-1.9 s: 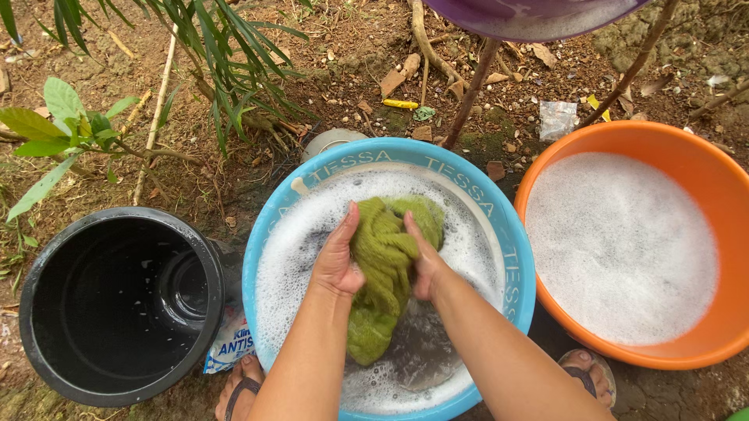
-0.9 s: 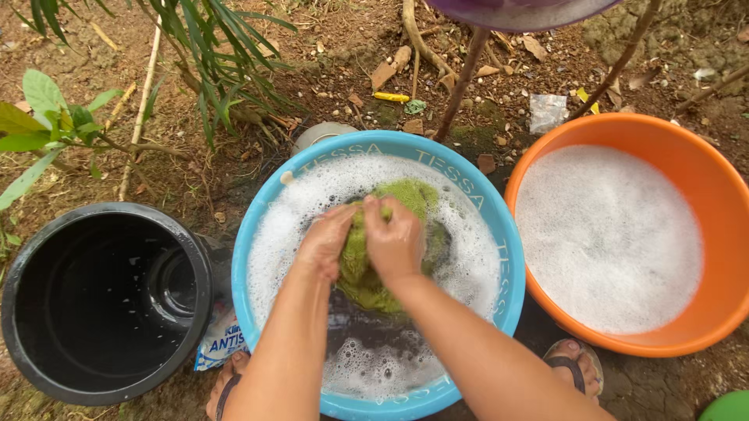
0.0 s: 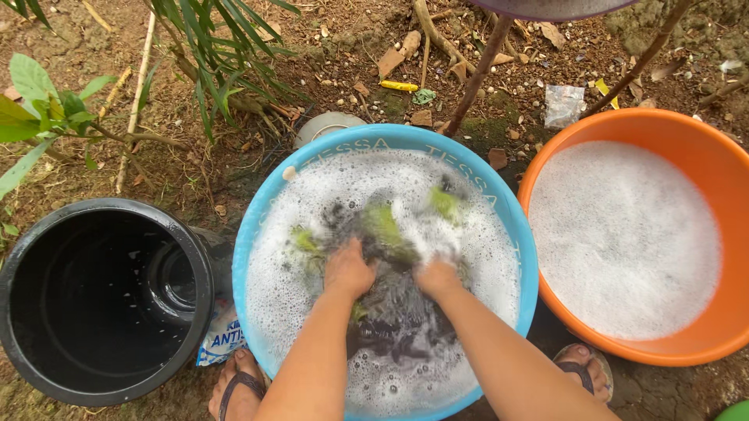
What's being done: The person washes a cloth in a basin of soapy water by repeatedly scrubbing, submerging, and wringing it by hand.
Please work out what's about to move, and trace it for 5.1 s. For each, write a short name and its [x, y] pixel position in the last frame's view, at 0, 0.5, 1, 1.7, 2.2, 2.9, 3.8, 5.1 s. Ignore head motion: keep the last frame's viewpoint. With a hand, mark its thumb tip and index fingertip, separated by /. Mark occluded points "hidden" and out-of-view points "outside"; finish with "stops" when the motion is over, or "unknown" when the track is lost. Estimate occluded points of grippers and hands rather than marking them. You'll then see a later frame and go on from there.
green cloth: [384, 232] [393, 243] [382, 251] [372, 235] [372, 233] [387, 238] [379, 220] [397, 241]
left hand: [381, 259]/[351, 230] [338, 216]/[362, 216] [383, 217]/[384, 226] [389, 251]/[366, 241] [356, 222]/[381, 242] [362, 216]/[380, 212] [351, 198]/[333, 204] [393, 222]/[410, 224]
right hand: [414, 265]/[418, 250] [321, 248]/[339, 265] [381, 192]/[399, 208] [414, 250]/[437, 242] [354, 237]/[380, 239] [358, 224]/[375, 245] [410, 207]/[416, 182] [414, 204]/[432, 217]

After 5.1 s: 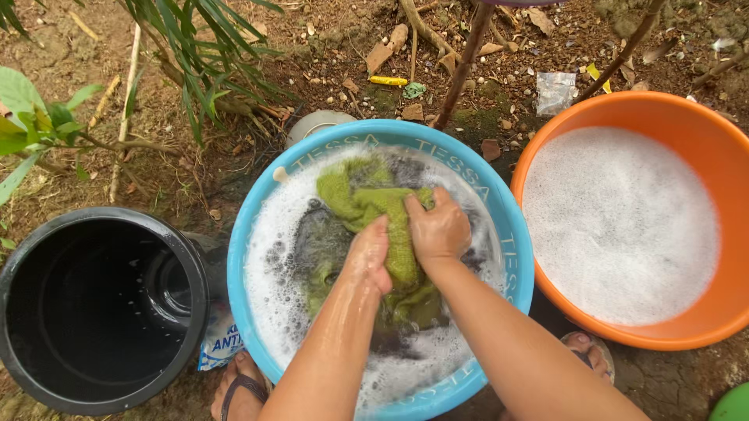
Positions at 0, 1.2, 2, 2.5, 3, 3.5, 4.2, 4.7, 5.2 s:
green cloth: [389, 234] [386, 225] [377, 211] [376, 223] [372, 222] [381, 241] [404, 195] [375, 203] [367, 234]
left hand: [385, 215]/[401, 216] [392, 270]/[366, 211] [392, 239]/[413, 246] [376, 211]/[365, 227] [379, 254]/[340, 208] [358, 291]/[357, 248] [372, 232]/[374, 208] [350, 191]/[342, 152] [353, 262]/[329, 229]
right hand: [404, 196]/[422, 208] [402, 244]/[415, 197] [378, 233]/[397, 233] [401, 191]/[415, 202] [391, 247]/[392, 195] [419, 275]/[420, 248] [396, 150]/[396, 153] [404, 200]/[395, 142] [384, 271]/[375, 225]

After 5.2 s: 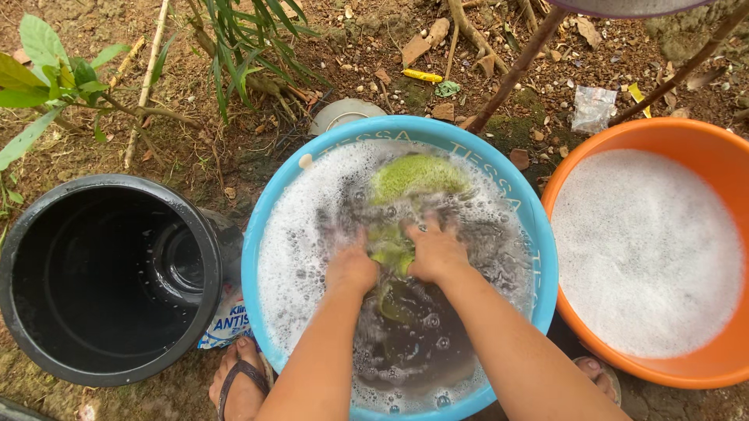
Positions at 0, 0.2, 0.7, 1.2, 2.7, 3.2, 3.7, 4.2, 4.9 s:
green cloth: [396, 234] [407, 219] [399, 259] [439, 210] [409, 306] [405, 216] [407, 233] [395, 280] [431, 237]
left hand: [377, 261]/[357, 223] [374, 273]/[360, 267] [378, 259]/[366, 269] [395, 200]/[400, 192] [366, 280]/[366, 269] [374, 200]/[364, 204] [367, 273]/[360, 250] [403, 235]/[398, 242] [527, 256]/[522, 254]
right hand: [411, 275]/[405, 225] [424, 272]/[427, 255] [425, 257]/[429, 261] [471, 162]/[446, 161] [420, 270]/[418, 262] [436, 181]/[433, 177] [407, 274]/[406, 243] [456, 260]/[448, 233] [439, 216]/[438, 205]

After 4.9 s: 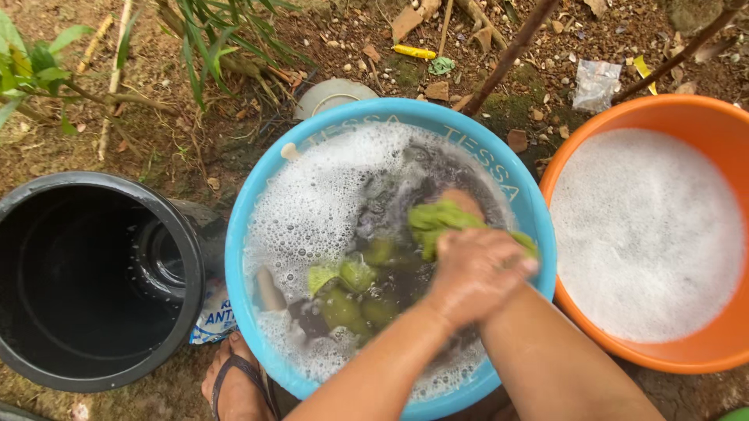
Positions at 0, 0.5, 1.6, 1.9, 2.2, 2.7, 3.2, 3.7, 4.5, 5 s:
green cloth: [427, 240] [375, 261] [387, 249] [396, 257] [397, 262] [410, 293] [471, 248] [404, 242] [416, 278] [415, 245]
left hand: [533, 271]/[526, 265] [385, 220]/[373, 211] [375, 234]/[367, 236] [404, 211]/[399, 211] [395, 205]/[393, 201] [403, 230]/[401, 232] [623, 312]/[611, 303] [483, 197]/[469, 195] [382, 241]/[370, 239] [398, 221]/[389, 217]
right hand: [435, 213]/[434, 200] [396, 229]/[405, 202] [274, 297]/[296, 289] [376, 189]/[393, 192] [409, 210]/[424, 198] [437, 237]/[449, 227] [443, 208]/[453, 200] [426, 206]/[435, 197] [425, 234]/[424, 205] [315, 241]/[325, 242]

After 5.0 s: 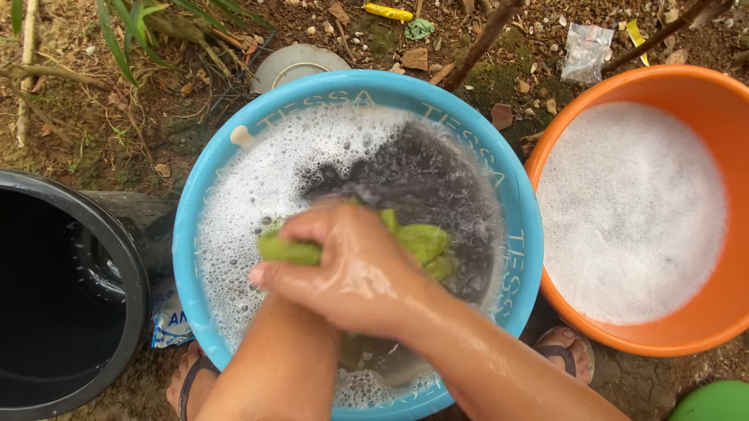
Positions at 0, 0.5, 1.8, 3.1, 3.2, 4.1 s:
green cloth: [392, 243] [368, 283] [387, 209] [407, 277] [428, 263] [404, 252]
left hand: [374, 208]/[364, 203] [358, 223]/[349, 219] [403, 106]/[395, 128] [477, 268]/[476, 260] [539, 320]/[530, 304] [381, 182]/[367, 198]
right hand: [260, 273]/[278, 264] [301, 231]/[309, 229] [429, 182]/[422, 168] [410, 264]/[405, 226] [415, 264]/[411, 229] [400, 178]/[407, 151]

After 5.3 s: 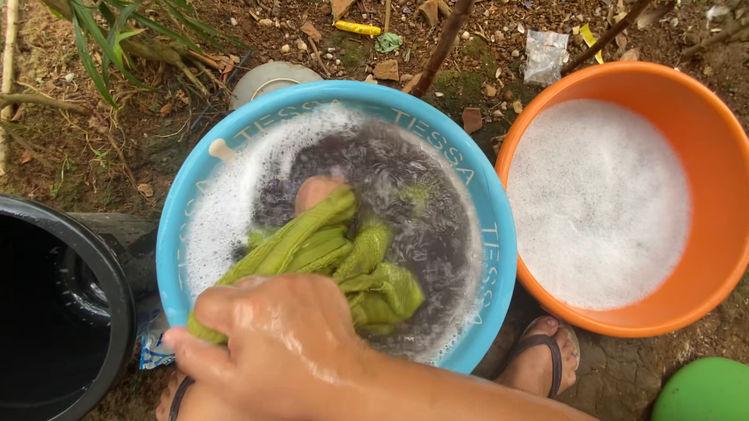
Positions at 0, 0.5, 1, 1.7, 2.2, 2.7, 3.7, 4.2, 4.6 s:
green cloth: [334, 257] [360, 259] [350, 250] [388, 268] [400, 304] [378, 282] [402, 266] [420, 302] [388, 317]
left hand: [358, 203]/[348, 215] [354, 217]/[337, 203] [373, 203]/[380, 205] [314, 199]/[332, 219] [397, 217]/[394, 228] [372, 311]/[342, 274] [391, 211]/[382, 204] [436, 243]/[426, 235] [409, 208]/[408, 203]
right hand: [183, 339]/[229, 335] [368, 215]/[386, 205] [384, 223]/[390, 215] [323, 238]/[342, 270] [405, 250]/[420, 279] [395, 315]/[416, 283] [431, 234]/[422, 217] [465, 220]/[449, 233] [438, 217]/[428, 228]

